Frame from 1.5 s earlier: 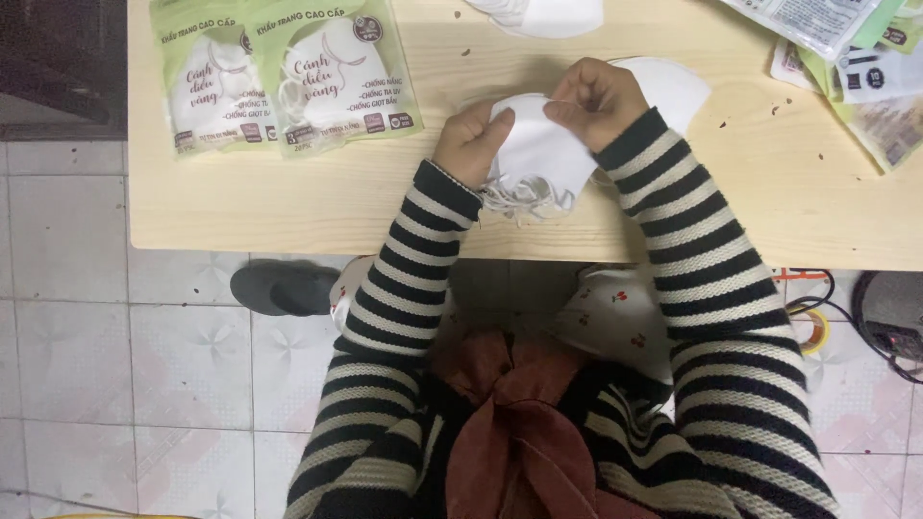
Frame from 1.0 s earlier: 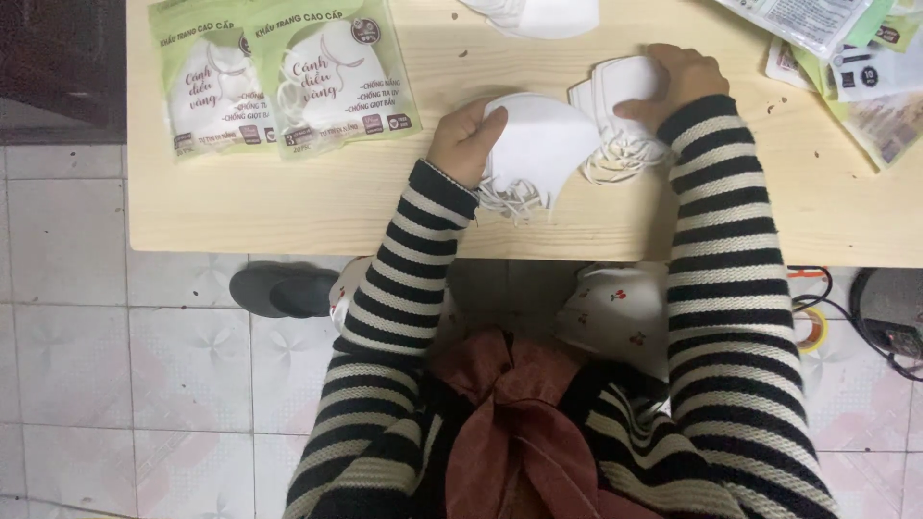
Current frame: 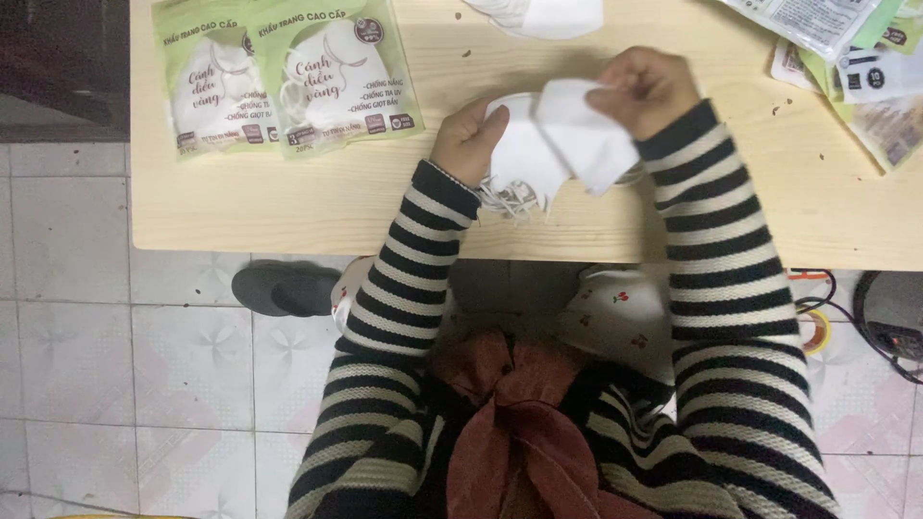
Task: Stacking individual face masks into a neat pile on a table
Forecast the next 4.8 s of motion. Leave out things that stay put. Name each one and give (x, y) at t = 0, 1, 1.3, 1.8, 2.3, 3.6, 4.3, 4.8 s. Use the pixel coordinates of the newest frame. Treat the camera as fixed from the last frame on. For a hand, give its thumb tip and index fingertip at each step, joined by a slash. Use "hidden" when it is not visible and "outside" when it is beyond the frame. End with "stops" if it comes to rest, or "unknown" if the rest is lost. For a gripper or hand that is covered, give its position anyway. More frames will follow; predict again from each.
white face mask: (586, 133) (543, 149) (544, 150) (541, 142) (539, 143) hidden hidden hidden
white face mask: hidden (666, 88) (666, 88) (628, 92) (636, 87) (543, 148) hidden hidden
white face mask: hidden hidden hidden hidden hidden (627, 93) (564, 141) (550, 147)
left hand: (505, 108)/(521, 94) (496, 101)/(520, 99) (507, 115)/(521, 100) (503, 113)/(518, 95) (500, 124)/(497, 74) (505, 113)/(515, 107) (502, 103)/(524, 95) (507, 107)/(527, 108)
right hand: (589, 94)/(601, 87) (542, 108)/(553, 105) (546, 103)/(554, 105) (622, 104)/(645, 49) (665, 40)/(678, 50) (624, 110)/(643, 55) (567, 101)/(581, 101) (559, 100)/(568, 106)

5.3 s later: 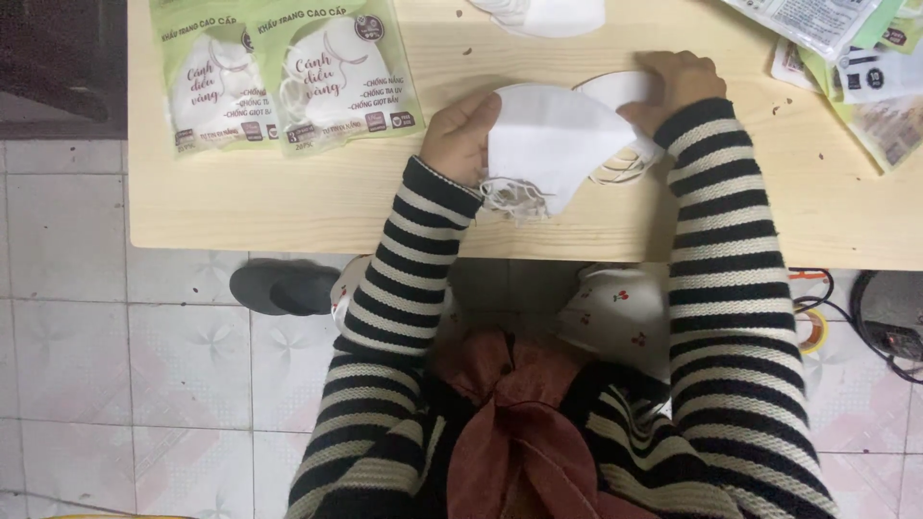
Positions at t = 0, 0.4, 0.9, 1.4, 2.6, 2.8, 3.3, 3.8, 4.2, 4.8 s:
white face mask: (626, 95) (625, 101) (639, 86) (568, 127) (544, 141) (543, 142) (543, 143) hidden hidden hidden
white face mask: hidden hidden hidden hidden (628, 89) (633, 86) (647, 76) (563, 135) (549, 147) (546, 142)
white face mask: hidden hidden hidden hidden hidden hidden hidden (662, 75) (662, 75) (625, 89)
left hand: (496, 99)/(517, 89) (495, 101)/(516, 91) (494, 101)/(514, 93) (494, 97)/(512, 86) (502, 106)/(517, 98) (501, 107)/(516, 98) (498, 108)/(515, 100) (493, 103)/(516, 108) (501, 112)/(517, 101) (501, 127)/(497, 74)
right hand: (622, 110)/(640, 58) (650, 81)/(651, 59) (680, 37)/(674, 37) (583, 82)/(592, 87) (627, 89)/(656, 48) (645, 73)/(665, 50) (688, 31)/(688, 38) (575, 98)/(583, 100) (570, 93)/(580, 96) (626, 84)/(654, 59)

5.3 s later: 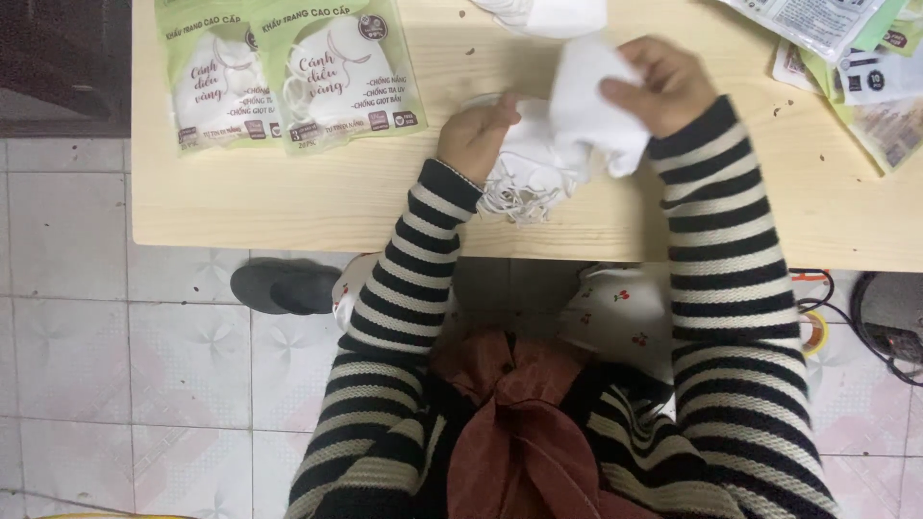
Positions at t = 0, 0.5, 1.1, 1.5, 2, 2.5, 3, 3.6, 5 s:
stack of white face masks: (528, 164) (528, 164) (534, 113) (569, 56) (569, 33) stops
white face mask: (597, 104) (508, 89) (415, 54) (489, 100) (489, 110) hidden hidden hidden hidden
white face mask: hidden hidden hidden (577, 42) (561, 110) (533, 133) (535, 131) (526, 135) hidden
white face mask: hidden hidden hidden hidden (591, 26) (591, 26) (583, 36) (583, 48) (523, 127)
left hand: (511, 98)/(521, 120) (461, 81)/(464, 54) (365, 67)/(382, 57) (454, 82)/(474, 67) (468, 87)/(487, 75) (488, 97)/(509, 94) (487, 98)/(509, 85) (493, 103)/(510, 89) (485, 100)/(499, 79)
right hand: (603, 84)/(610, 73) (559, 89)/(577, 87) (543, 119)/(574, 47) (587, 46)/outside (562, 88)/(566, 80) (531, 110)/(535, 100) (584, 67)/(631, 1) (620, 39)/(631, 34) (578, 58)/(581, 68)

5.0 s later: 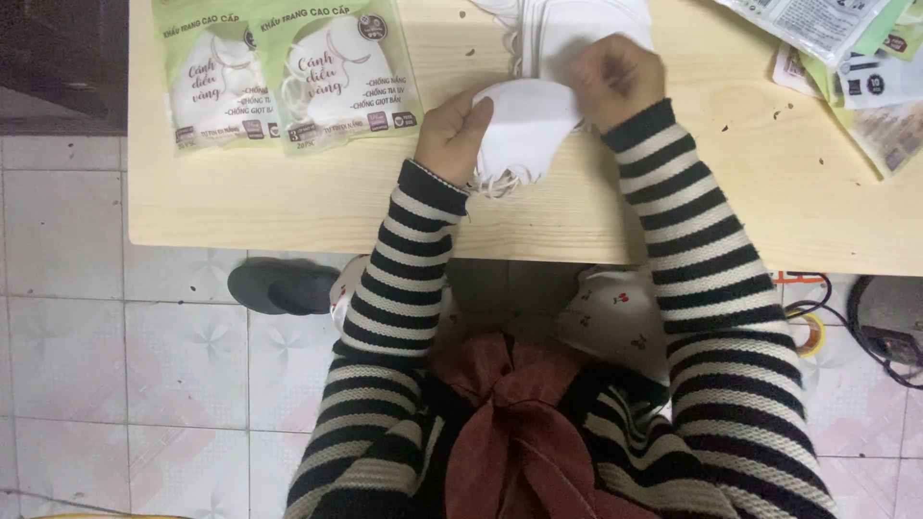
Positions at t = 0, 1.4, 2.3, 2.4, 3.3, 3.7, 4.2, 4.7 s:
white face mask: (525, 130) (493, 124) hidden hidden hidden hidden hidden hidden
white face mask: (588, 29) (568, 106) (538, 129) (539, 124) (545, 143) (538, 142) (530, 138) (516, 140)
white face mask: hidden hidden (593, 27) (593, 27) (593, 27) (589, 42) (585, 51) (577, 95)
left hand: (487, 102)/(501, 82) (475, 92)/(493, 79) (490, 99)/(501, 80) (484, 98)/(501, 85) (503, 108)/(518, 81) (497, 121)/(507, 81) (490, 125)/(513, 116) (491, 92)/(501, 96)
right hand: (580, 61)/(583, 71) (597, 74)/(605, 59) (556, 96)/(565, 86) (568, 82)/(579, 82) (570, 72)/(581, 74) (587, 75)/(635, 6) (627, 40)/(631, 30) (598, 70)/(606, 63)

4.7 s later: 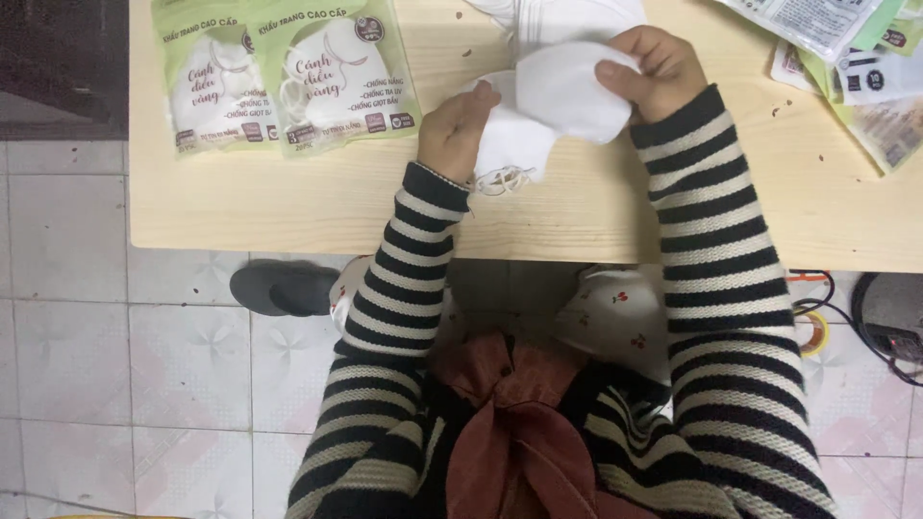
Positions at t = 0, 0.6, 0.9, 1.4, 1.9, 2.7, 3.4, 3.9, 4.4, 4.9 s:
white face mask: (574, 92) (536, 125) (541, 133) (534, 133) (521, 98) hidden hidden hidden hidden hidden
white face mask: hidden (584, 28) (582, 38) (583, 50) (622, 44) (534, 116) (519, 127) (514, 127) (511, 124) (485, 124)
white face mask: hidden hidden hidden hidden hidden (586, 25) (579, 38) (580, 50) (592, 38) (561, 95)
left hand: (488, 90)/(499, 94) (487, 99)/(498, 93) (494, 107)/(508, 103) (493, 107)/(500, 98) (474, 93)/(487, 71) (467, 87)/(491, 77) (480, 96)/(499, 87) (477, 93)/(494, 91) (471, 93)/(485, 83) (463, 89)/(479, 73)
right hand: (595, 67)/(603, 61) (560, 74)/(566, 78) (590, 68)/(631, 3) (622, 52)/(630, 39) outside (562, 74)/(576, 74) (577, 63)/outside (620, 37)/(627, 27) outside (592, 49)/(603, 39)

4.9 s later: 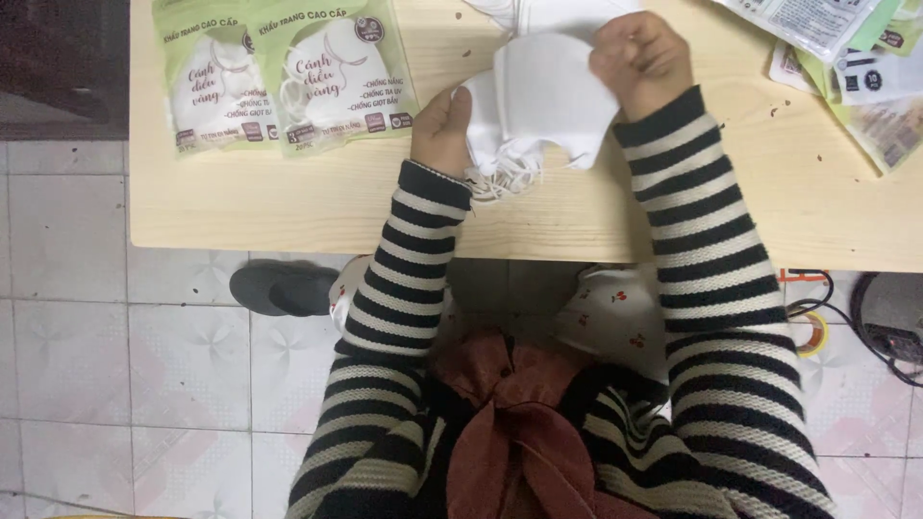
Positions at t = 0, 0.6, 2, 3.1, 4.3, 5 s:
white face mask: (560, 95) (527, 117) (534, 152) (519, 131) hidden hidden
white face mask: hidden (581, 29) (581, 29) (590, 43) (532, 124) (495, 126)
white face mask: hidden hidden hidden hidden (579, 40) (557, 86)
left hand: (462, 89)/(479, 74) (472, 91)/(489, 79) (509, 117)/(517, 101) (480, 105)/(488, 86) (487, 106)/(494, 81) (476, 96)/(483, 76)
right hand: (590, 50)/(602, 40) (558, 71)/(561, 74) (521, 106)/(530, 99) outside (606, 44)/outside (595, 51)/(606, 56)

